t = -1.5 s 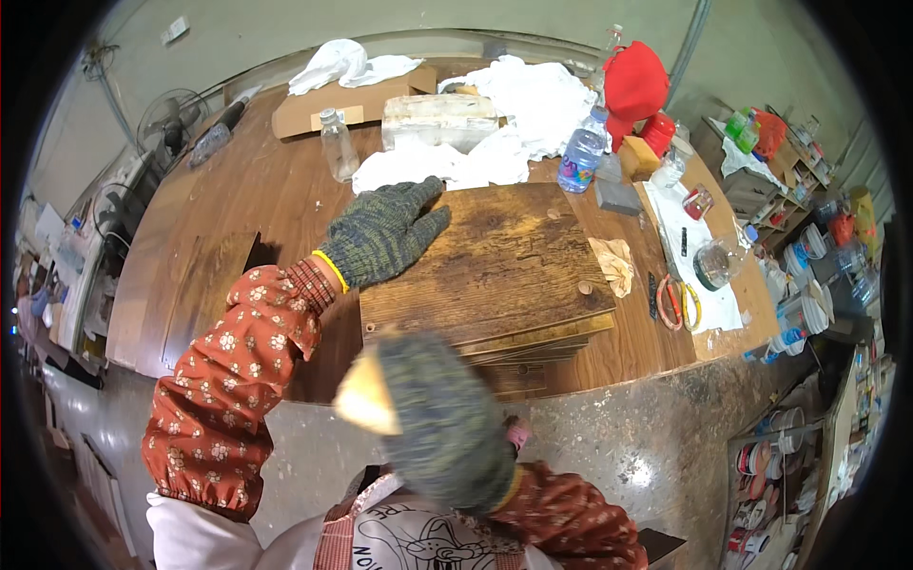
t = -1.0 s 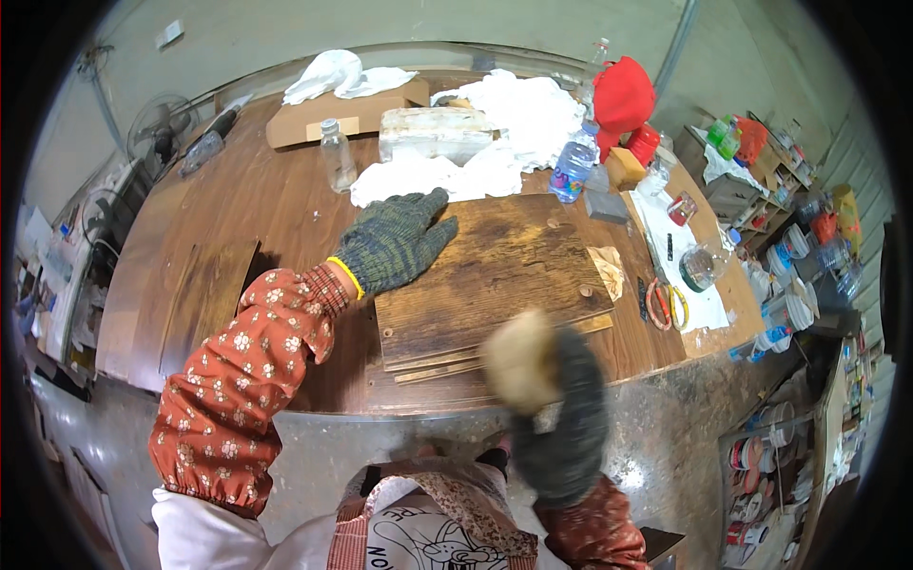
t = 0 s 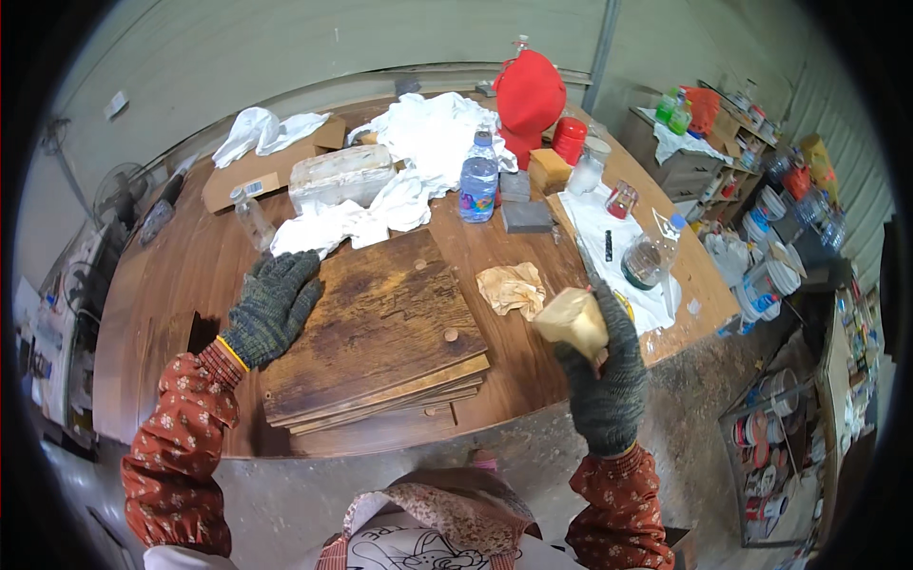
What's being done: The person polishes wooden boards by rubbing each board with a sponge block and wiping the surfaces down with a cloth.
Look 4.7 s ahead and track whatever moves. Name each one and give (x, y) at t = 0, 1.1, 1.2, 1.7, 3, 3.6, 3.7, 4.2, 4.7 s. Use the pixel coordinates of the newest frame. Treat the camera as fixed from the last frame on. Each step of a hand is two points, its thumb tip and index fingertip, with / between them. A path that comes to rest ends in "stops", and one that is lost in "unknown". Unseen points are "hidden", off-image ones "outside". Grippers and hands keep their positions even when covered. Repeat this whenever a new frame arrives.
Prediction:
yellow sponge block: (571, 322) (563, 295) (550, 307) (540, 354) (511, 269) (528, 280) (520, 298) (515, 332) (504, 272)
brown wood-grain board: (371, 328) (410, 326) (408, 329) (408, 327) (384, 359) (386, 347) (378, 350) (364, 358) (383, 362)
left hand: (312, 293)/(310, 260) (374, 450)/(383, 415) (384, 465)/(372, 410) (456, 412)/(466, 382) (365, 453)/(381, 435) (340, 440)/(333, 443) (332, 435)/(319, 438) (289, 378)/(259, 353) (309, 336)/(285, 307)
right hand: (552, 347)/(596, 294) (562, 321)/(581, 262) (551, 338)/(566, 269) (552, 381)/(543, 318) (516, 298)/(505, 245) (531, 312)/(535, 248) (530, 322)/(534, 258) (521, 368)/(513, 294) (508, 323)/(498, 253)

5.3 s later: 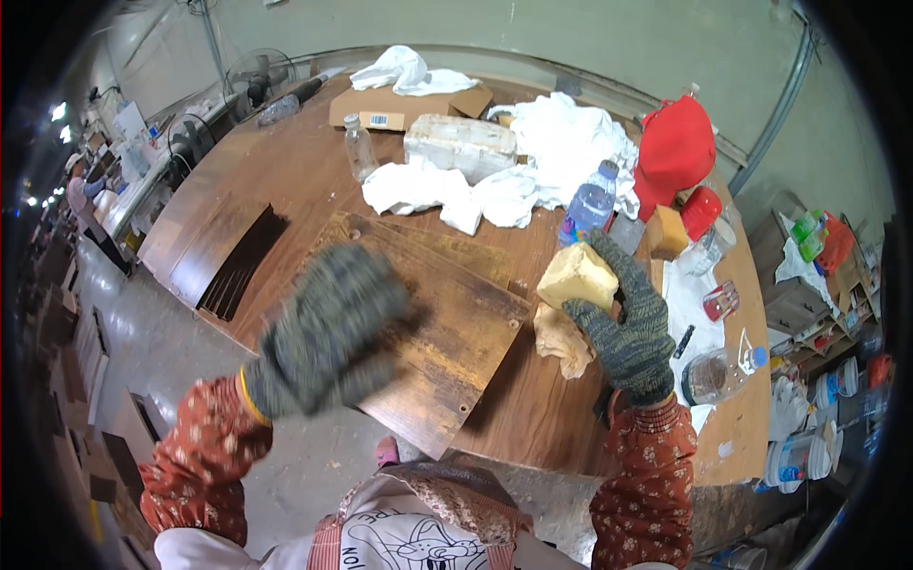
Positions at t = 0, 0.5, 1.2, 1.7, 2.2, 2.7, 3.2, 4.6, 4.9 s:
yellow sponge block: (576, 279) (545, 312) (532, 318) (509, 333) (574, 337) (581, 342) hidden hidden hidden
brown wood-grain board: (417, 339) (393, 317) (392, 315) (390, 309) (402, 318) (392, 314) (389, 323) (380, 298) (351, 262)
left hand: (398, 366)/(413, 295) (383, 413)/(425, 387) (379, 411)/(424, 388) (367, 412)/(407, 391) (329, 388)/(336, 344) (375, 434)/(372, 407) (354, 468)/(350, 443) (375, 304)/(359, 252) (374, 291)/(353, 241)
right hand: (567, 306)/(595, 241) (534, 350)/(547, 276) (519, 352)/(524, 271) (506, 365)/(498, 286) (553, 371)/(596, 307) (569, 367)/(620, 313) (630, 348)/(658, 302) (547, 269)/(568, 226) (455, 225)/(430, 189)

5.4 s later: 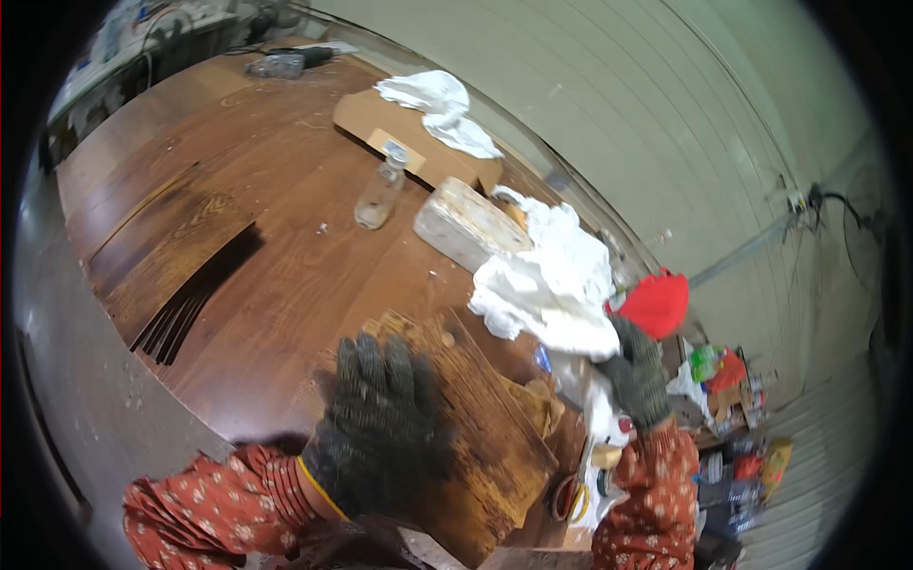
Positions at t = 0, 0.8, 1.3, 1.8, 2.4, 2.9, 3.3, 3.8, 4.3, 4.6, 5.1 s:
brown wood-grain board: (445, 435) (465, 458) (435, 445) (537, 472) (428, 449) (425, 431) (410, 420) (394, 442) (406, 421) (408, 415) (433, 412)
white wiping cloth: (556, 306) (412, 306) (501, 496) (588, 504) (447, 425) (351, 381) (183, 363) (380, 347) (350, 490) (199, 365) (352, 454)
left hand: (437, 426)/(424, 359) (418, 393)/(417, 341) (417, 379)/(412, 330) (533, 503)/(608, 473) (394, 472)/(403, 437) (319, 425)/(300, 386) (208, 409)/(217, 377) (363, 360)/(367, 322) (316, 520)/(322, 492) (182, 420)/(178, 409) (293, 476)/(304, 451)
right hand: (593, 360)/(581, 329) (422, 365)/(418, 302) (504, 534)/(520, 497) (569, 538)/(596, 467) (478, 430)/(483, 385) (490, 384)/(486, 350) (441, 349)/(436, 311) (358, 370)/(361, 318) (405, 341)/(404, 301) (404, 336)/(403, 302) (511, 383)/(526, 349)

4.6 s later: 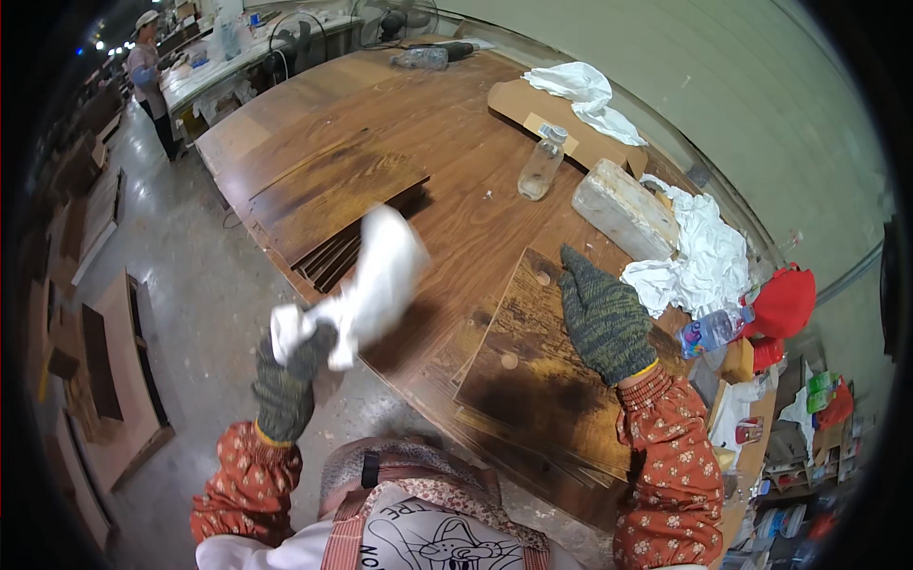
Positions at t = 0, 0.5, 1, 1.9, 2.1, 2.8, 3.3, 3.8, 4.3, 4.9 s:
yellow sponge block: (722, 459) (722, 459) (722, 459) (722, 459) (722, 459) (725, 451) (714, 420) (709, 391) (769, 394) (742, 433)
brown wood-grain board: (556, 363) (579, 367) (584, 393) (584, 378) (579, 376) (558, 363) (574, 372) (587, 374) (640, 394) (581, 379)
white wiping cloth: (364, 289) (510, 377) (691, 390) (733, 348) (731, 388) (698, 399) stops
left hand: (332, 335)/(330, 327) (437, 397)/(460, 365) (581, 469)/(624, 416) (619, 314)/(605, 296) (621, 306)/(614, 266) (533, 279)/(519, 236) (443, 352)/(481, 313) (464, 419)/(509, 386) (541, 450)/(575, 416) (498, 358)/(491, 326)
right hand: (565, 285)/(567, 256) (654, 347)/(671, 315) (590, 451)/(661, 379) (677, 360)/(687, 336) (689, 383)/(709, 369) (716, 454)/(749, 435) (729, 445)/(726, 400) (733, 402)/(719, 368) (776, 421)/(768, 380) (748, 453)/(749, 411)

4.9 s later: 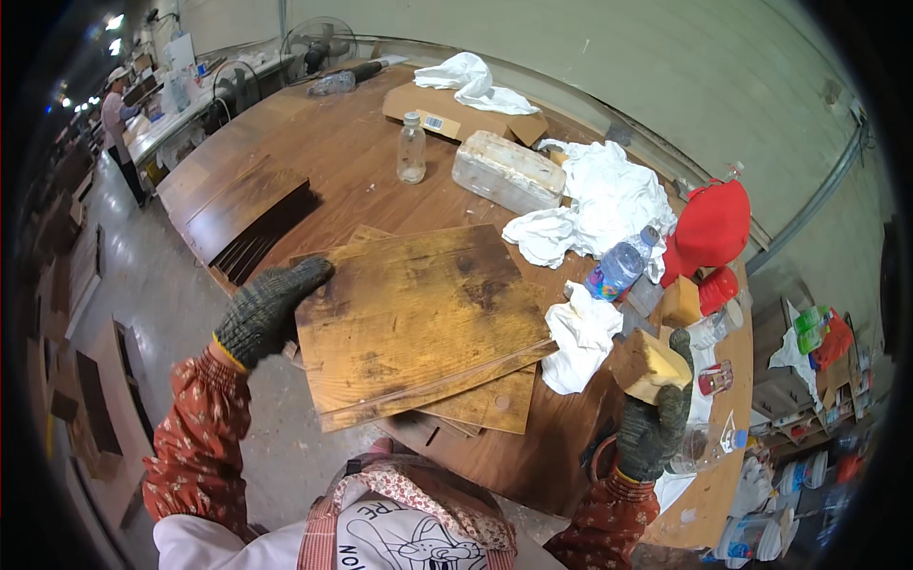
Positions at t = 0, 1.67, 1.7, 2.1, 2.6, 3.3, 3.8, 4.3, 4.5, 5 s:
yellow sponge block: (652, 366) (473, 363) (462, 363) (371, 385) (317, 400) (409, 370) (390, 404) (597, 344) (574, 343) (625, 342)
brown wood-grain board: (421, 321) (427, 319) (427, 318) (430, 320) (441, 306) (428, 322) (446, 320) (447, 329) stops
left hand: (322, 300)/(320, 276) (416, 263)/(398, 252) (417, 263)/(400, 253) (421, 262)/(406, 254) (425, 264)/(411, 253) (419, 264)/(407, 252) (410, 270)/(402, 250) stops
right hand: (676, 393)/(678, 345) (545, 382)/(549, 287) (520, 384)/(540, 287) (416, 433)/(405, 350) (382, 438)/(337, 370) (479, 403)/(430, 339) (422, 414)/(379, 376) (595, 363)/(605, 311) (586, 364)/(585, 316) (648, 340)/(647, 292)

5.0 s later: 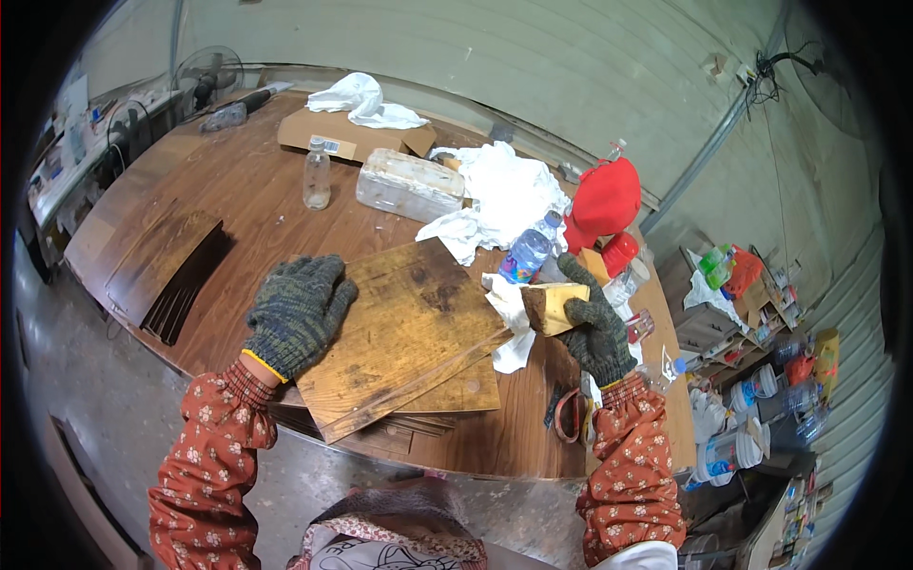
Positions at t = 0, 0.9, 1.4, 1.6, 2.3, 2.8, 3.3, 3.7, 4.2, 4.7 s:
yellow sponge block: (555, 308) (524, 312) (505, 304) (524, 293) (466, 336) (371, 389) (388, 376) (298, 433) (557, 294) (528, 299)
right hand: (574, 302)/(560, 265) (522, 335)/(524, 277) (517, 333)/(488, 299) (532, 320)/(505, 284) (492, 368)/(436, 350) (382, 432)/(338, 408) (399, 413)/(359, 396) (312, 466)/(286, 432) (554, 313)/(536, 283) (527, 316)/(535, 272)

